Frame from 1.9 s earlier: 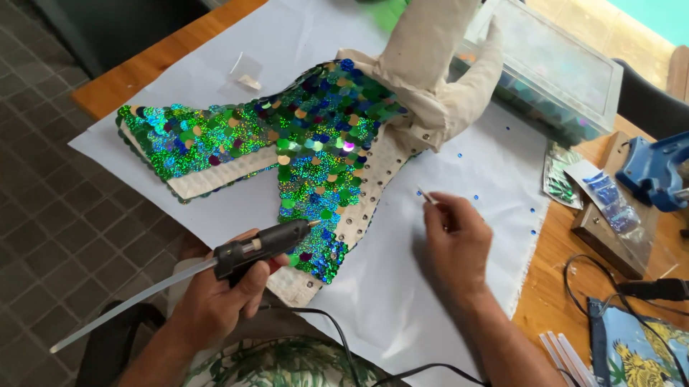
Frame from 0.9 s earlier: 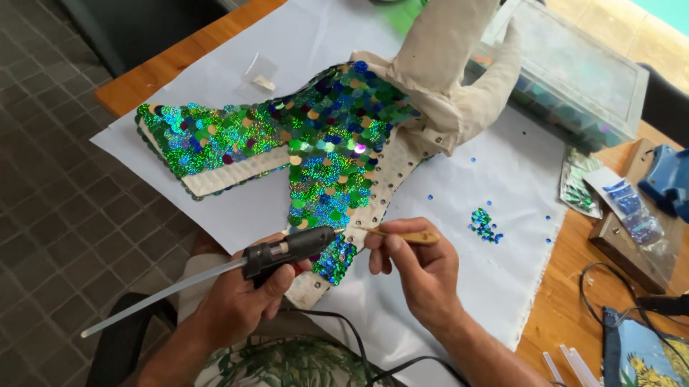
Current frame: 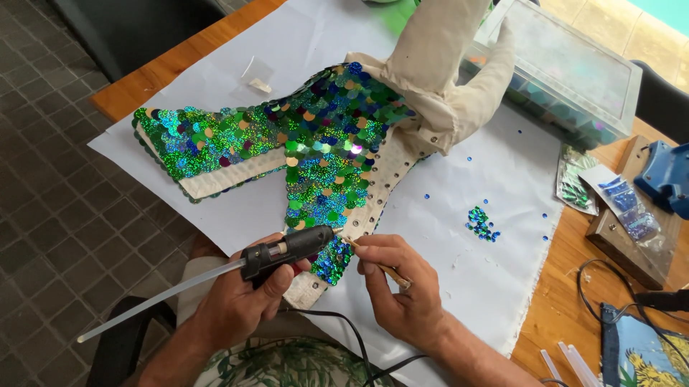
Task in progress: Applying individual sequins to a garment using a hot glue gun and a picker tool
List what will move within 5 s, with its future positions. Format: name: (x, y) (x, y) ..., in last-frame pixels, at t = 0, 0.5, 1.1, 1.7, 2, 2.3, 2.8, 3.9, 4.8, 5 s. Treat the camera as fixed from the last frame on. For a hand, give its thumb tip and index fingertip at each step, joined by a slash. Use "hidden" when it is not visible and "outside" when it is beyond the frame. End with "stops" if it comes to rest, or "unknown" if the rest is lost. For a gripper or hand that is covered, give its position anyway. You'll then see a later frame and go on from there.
black hot glue gun: (283, 253) (268, 253) (267, 255) (266, 253) (268, 253) (270, 255) (268, 256) (301, 219) (262, 263) (262, 258)
thin wooden picker tool: (377, 262) (456, 220) (451, 200) (386, 237) (373, 243) (365, 245) (372, 235) (408, 226) (506, 241) (510, 241)
small blue sequin: (426, 196) (426, 196) (426, 196) (351, 227) (341, 237) (338, 240) hidden hidden hidden hidden
left hand: (288, 268)/(300, 235) (272, 269)/(292, 240) (269, 271)/(288, 241) (269, 268)/(290, 243) (271, 269)/(292, 245) (273, 270)/(295, 248) (273, 270)/(295, 252) (307, 227)/(326, 249) (264, 276)/(288, 250) (263, 274)/(283, 241)
right hand: (369, 263)/(360, 254) (444, 215)/(434, 203) (451, 201)/(441, 197) (381, 238)/(367, 234) (369, 242)/(355, 237) (365, 244)/(351, 237) (370, 237)/(356, 231) (402, 227)/(396, 220) (493, 237)/(488, 233) (495, 236)/(492, 233)

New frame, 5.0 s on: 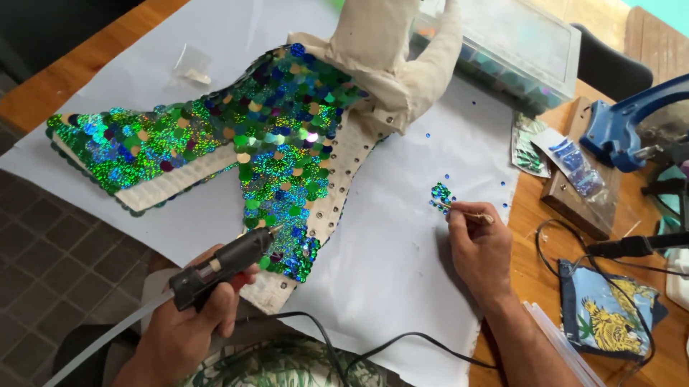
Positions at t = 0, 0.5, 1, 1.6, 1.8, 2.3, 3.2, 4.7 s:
black hot glue gun: (220, 268) (227, 261) (262, 249) (276, 244) (279, 244) (259, 250) (239, 254) (240, 256)
thin wooden picker tool: (469, 214) (469, 216) (409, 222) (390, 224) (388, 226) (349, 233) (344, 230) (469, 184)
small green sequin: hidden (438, 206) (372, 217) (354, 219) (351, 221) (313, 234) hidden hidden
left hand: (221, 285)/(241, 246) (231, 281)/(229, 238) (270, 263)/(251, 268) (283, 263)/(263, 244) (287, 262)/(262, 258) (269, 265)/(249, 272) (249, 266)/(236, 284) (251, 268)/(257, 276)
right hand: (456, 211)/(452, 208) (462, 213)/(457, 212) (401, 224)/(399, 224) (382, 227)/(378, 224) (379, 229)/(375, 226) (340, 236)/(330, 233) (334, 236)/(327, 231) (461, 184)/(459, 176)

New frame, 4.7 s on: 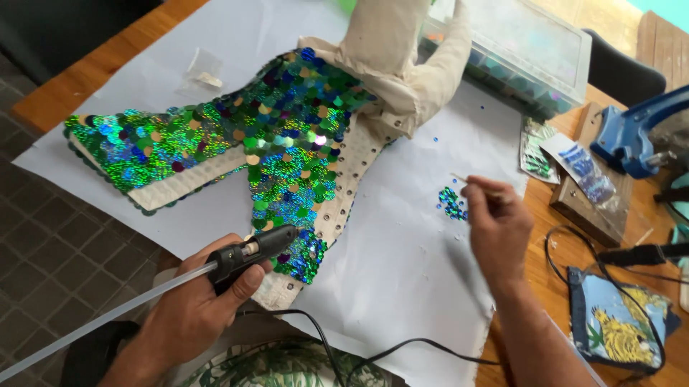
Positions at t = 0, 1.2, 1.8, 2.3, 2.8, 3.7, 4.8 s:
black hot glue gun: (249, 255) (271, 261) (282, 249) (275, 254) (259, 255) (253, 259) (284, 248)
thin wooden picker tool: (479, 188) (409, 226) (379, 238) (352, 243) (347, 245) (489, 228) (370, 241)
small blue sequin: hidden (368, 215) (343, 230) (318, 240) hidden hidden hidden
small blue sequin: hidden hidden hidden hidden hidden (456, 216) (335, 235)
left hand: (260, 266)/(265, 275) (280, 275)/(252, 284) (289, 266)/(274, 262) (283, 270)/(269, 277) (266, 270)/(247, 281) (263, 272)/(273, 273) (289, 263)/(270, 234)
right hand: (470, 188)/(468, 180) (401, 230)/(392, 223) (373, 243)/(365, 234) (347, 246)/(335, 240) (340, 250)/(332, 242) (481, 224)/(475, 223) (361, 243)/(355, 240)

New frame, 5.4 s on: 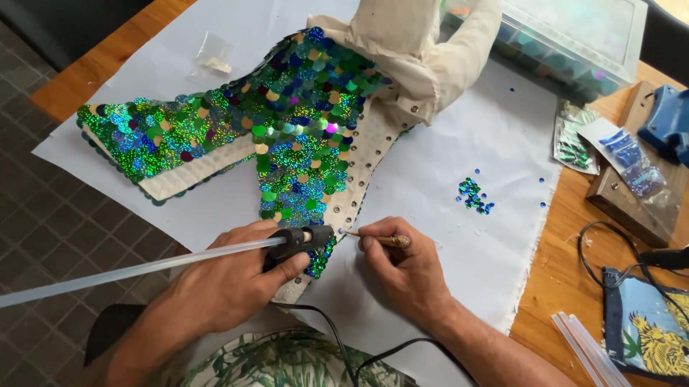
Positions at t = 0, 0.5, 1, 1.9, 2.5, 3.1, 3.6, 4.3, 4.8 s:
black hot glue gun: (299, 241) (279, 247) (266, 250) (269, 253) (277, 253) (302, 246) (306, 249) (291, 247) (267, 245)
thin wooden picker tool: (378, 238) (368, 240) (367, 242) (509, 220) (482, 229) (388, 238) (381, 240) (369, 245) (372, 242)
small green sequin: hidden hidden hidden (478, 208) (444, 215) (351, 233) (346, 237) (336, 238) hidden
left hand: (303, 260)/(289, 230) (287, 262)/(258, 271) (272, 264)/(266, 268) (279, 269)/(284, 267) (284, 268)/(278, 261) (310, 262)/(288, 269) (313, 266)/(292, 270) (299, 262)/(286, 253) (276, 256)/(273, 264)
right hand: (366, 240)/(360, 235) (358, 243)/(351, 241) (359, 244)/(351, 239) (497, 216)/(491, 214) (474, 227)/(469, 224) (379, 239)/(374, 236) (372, 242)/(364, 241) (364, 247)/(356, 244) (365, 244)/(356, 241)

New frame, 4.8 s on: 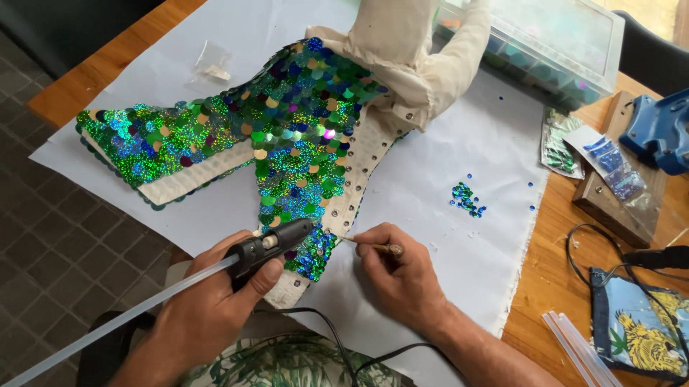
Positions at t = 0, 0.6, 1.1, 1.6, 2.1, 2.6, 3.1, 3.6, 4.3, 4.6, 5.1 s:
black hot glue gun: (268, 247) (253, 247) (253, 242) (270, 231) (291, 232) (293, 236) (271, 234) (261, 240) (262, 236) stops
thin wooden picker tool: (370, 244) (482, 216) (507, 231) (476, 227) (379, 221) (375, 226) (356, 232) (361, 226) (468, 209) (510, 227) (511, 229)
small green sequin: hidden hidden (476, 215) (437, 212) (342, 217) (339, 222) (323, 230) hidden hidden hidden hidden
left hand: (277, 258)/(273, 266) (265, 263)/(272, 263) (266, 257)/(273, 261) (281, 246)/(268, 251) (300, 248)/(296, 238) (301, 255)/(285, 236) (281, 247)/(265, 257) (271, 253)/(254, 268) (271, 249)/(253, 267) (267, 244)/(263, 255) (269, 247)/(257, 263)
right hand: (364, 247)/(354, 243) (471, 215)/(467, 210) (499, 228)/(493, 223) (469, 226)/(465, 225) (372, 223)/(365, 220) (363, 227)/(355, 228) (349, 235)/(342, 235) (354, 228)/(345, 227) (461, 210)/(456, 203) (500, 223)/(495, 220) (500, 223)/(495, 220)

